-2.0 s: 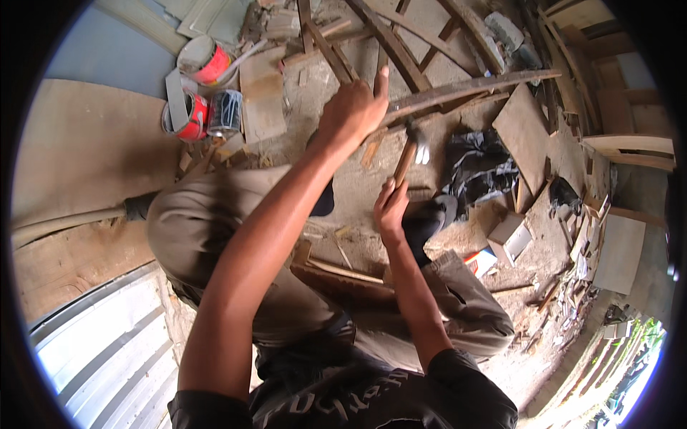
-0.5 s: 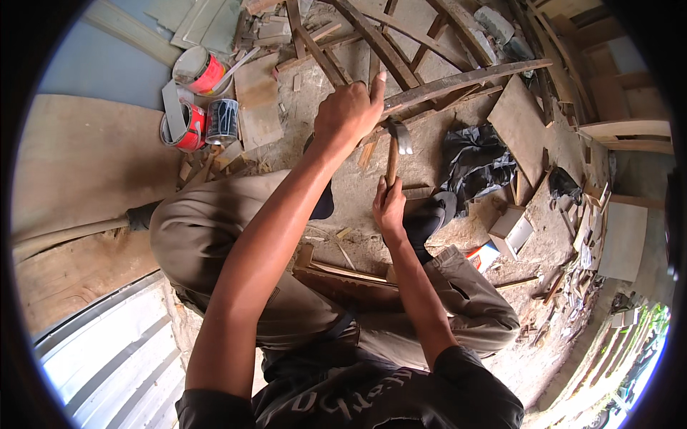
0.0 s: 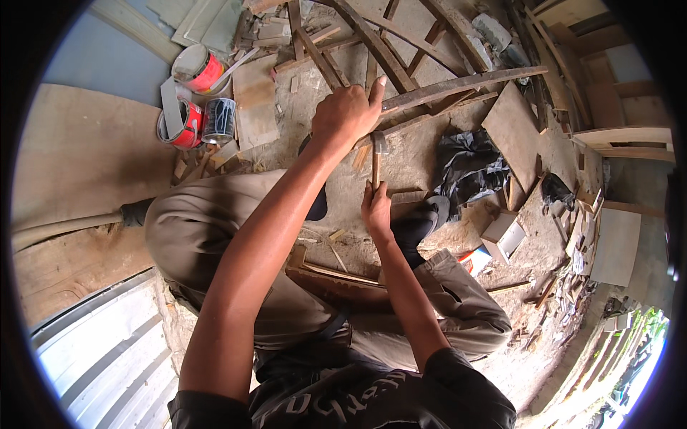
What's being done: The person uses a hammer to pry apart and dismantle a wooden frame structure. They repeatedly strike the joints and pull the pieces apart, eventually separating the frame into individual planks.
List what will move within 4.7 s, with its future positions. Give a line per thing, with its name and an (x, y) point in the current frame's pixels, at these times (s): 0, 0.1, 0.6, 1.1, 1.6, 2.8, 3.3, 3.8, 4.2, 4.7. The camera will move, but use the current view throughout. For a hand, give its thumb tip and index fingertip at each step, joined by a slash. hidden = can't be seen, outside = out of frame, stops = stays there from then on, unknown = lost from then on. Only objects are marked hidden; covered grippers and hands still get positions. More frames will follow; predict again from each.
claw hammer with wooden handle: (377, 161) (378, 161) (375, 166) (408, 152) (387, 165) (377, 161) (378, 175) (378, 175) (379, 166) (365, 161)
left hand: (383, 81)/(359, 113) (384, 81)/(360, 114) (381, 84)/(356, 113) (380, 81)/(356, 114) (383, 83)/(360, 113) (398, 115)/(354, 113) (400, 117)/(362, 110) (403, 111)/(361, 108) (390, 82)/(357, 107) (391, 90)/(360, 113)
right hand: (369, 186)/(376, 189) (371, 184)/(378, 188) (370, 188)/(376, 194) (384, 169)/(384, 179) (373, 185)/(378, 191) (355, 159)/(365, 166) (348, 163)/(362, 166) (372, 207)/(381, 201) (371, 192)/(373, 197) (366, 186)/(362, 195)

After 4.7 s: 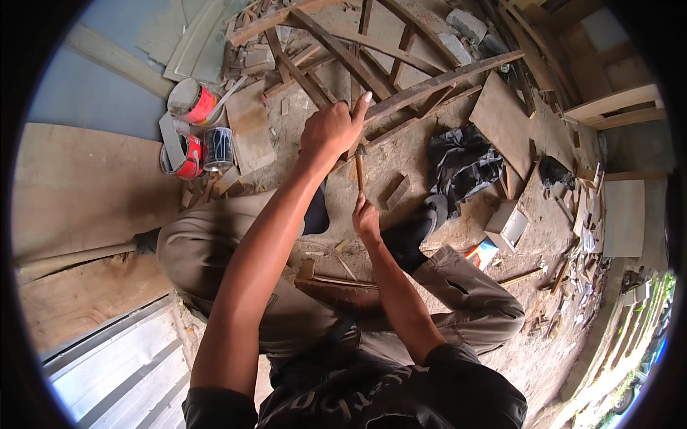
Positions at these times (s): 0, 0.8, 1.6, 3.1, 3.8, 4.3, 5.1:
claw hammer with wooden handle: (360, 172) (367, 169) (366, 171) (408, 191) stops
wooden chair frame: (363, 71) (363, 72) (386, 79) (370, 71) stops
left hand: (368, 100)/(344, 127) (368, 99)/(347, 128) (362, 95)/(340, 112) (364, 127)/(336, 106) (368, 125)/(336, 126) stops
right hand: (364, 195)/(362, 204) (369, 194)/(368, 207) (368, 192)/(373, 201) (357, 200)/(364, 196) (347, 169)/(344, 178) (350, 166)/(341, 173) (348, 171)/(345, 178)

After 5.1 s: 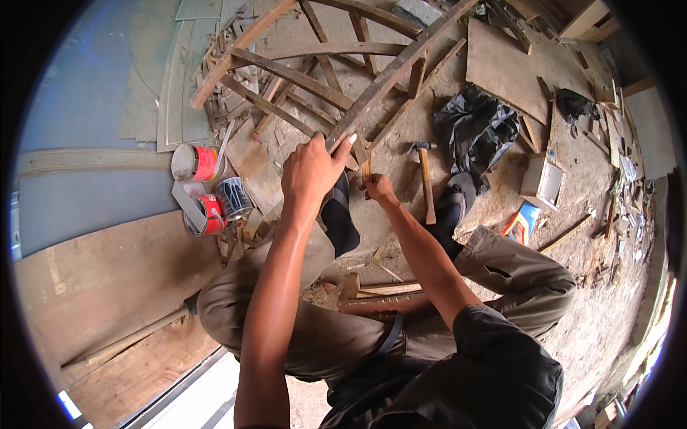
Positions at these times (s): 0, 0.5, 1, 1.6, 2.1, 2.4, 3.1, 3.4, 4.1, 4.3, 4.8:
wooden chair frame: (330, 86) (332, 87) (330, 89) (338, 86) (343, 86) (346, 80) (335, 87) (339, 86) (302, 110) (286, 87) (302, 55)
small light orange wood block: (366, 169) (381, 158) (363, 183) (378, 194) (391, 205) stops
left hand: (351, 140)/(324, 149) (354, 139)/(325, 149) (356, 139)/(328, 147) (353, 138)/(324, 148) (350, 139)/(320, 147) (352, 138)/(322, 147) (350, 141)/(322, 149) (347, 143)/(322, 142) (253, 233)/(248, 226) (239, 210)/(240, 203) (205, 141)/(237, 123)
right hand: (365, 176)/(364, 183) (388, 163)/(393, 168) (374, 184)/(380, 183) (361, 179)/(368, 181) (370, 211)/(378, 204) (364, 161)/(371, 166) (363, 159)/(371, 162) (409, 97)/(401, 109) (424, 51)/(424, 67) (431, 13)/(435, 25) (401, 23)/(411, 22)

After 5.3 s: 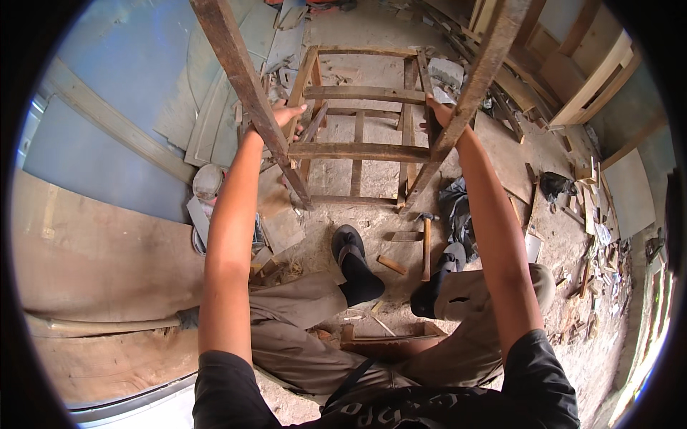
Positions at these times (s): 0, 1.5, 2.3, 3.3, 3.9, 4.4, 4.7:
wooden chair frame: (360, 127) (356, 133) (379, 123) (387, 128) stops
left hand: (295, 100)/(288, 106) (301, 121)/(295, 127) (325, 90)/(306, 98) (320, 86)/(322, 103) stops
right hand: (423, 92)/(422, 105) (424, 95)/(420, 114) (435, 83)/(441, 105) (440, 84)/(444, 103) (440, 84)/(444, 103) (446, 82)/(445, 106) (456, 83)/(446, 107)

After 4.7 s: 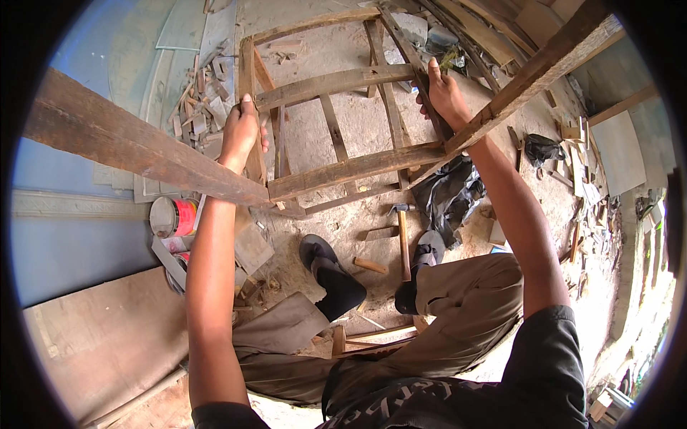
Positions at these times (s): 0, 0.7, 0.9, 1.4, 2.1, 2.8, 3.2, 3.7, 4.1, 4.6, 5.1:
wooden chair frame: (341, 129) (344, 127) (346, 127) (344, 127) (337, 129) (380, 166) (369, 167) (353, 137) (347, 133) (346, 137) (347, 131)
left hand: (248, 95)/(258, 114) (249, 94)/(259, 112) (250, 95)/(259, 112) (249, 93)/(261, 112) (192, 107)/(219, 103) (97, 95)/(143, 106) (98, 93)/(141, 106) (211, 104)/(215, 114) (240, 134)/(243, 157) (239, 141)/(244, 169) (243, 143)/(250, 172)
right hand: (431, 59)/(419, 90) (422, 64)/(422, 93) (421, 65)/(422, 91) (413, 68)/(421, 92) (521, 27)/(481, 23) unknown

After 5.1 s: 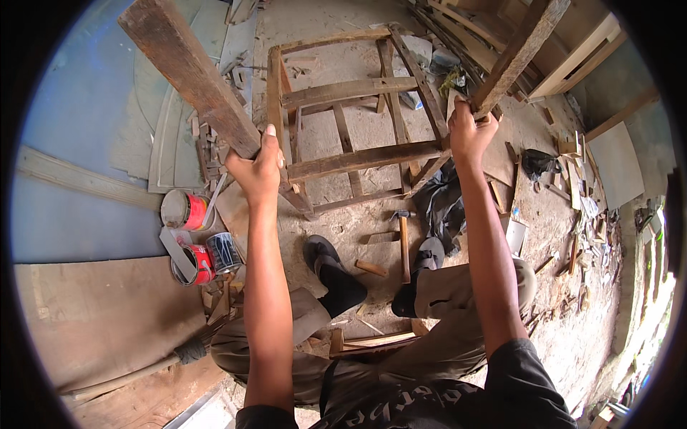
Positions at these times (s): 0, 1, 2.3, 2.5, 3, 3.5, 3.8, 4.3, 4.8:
left hand: (268, 126)/(271, 151) (267, 127)/(271, 150) (205, 147)/(246, 124) (273, 107)/(272, 115) (288, 129)/(283, 125) stops
right hand: (457, 96)/(460, 111) (458, 96)/(462, 110) (492, 99)/(464, 96) (456, 87)/(448, 98) (413, 103)/(432, 118) (414, 102)/(432, 115) (415, 110)/(429, 117) (417, 111)/(427, 114) (416, 110)/(424, 113)

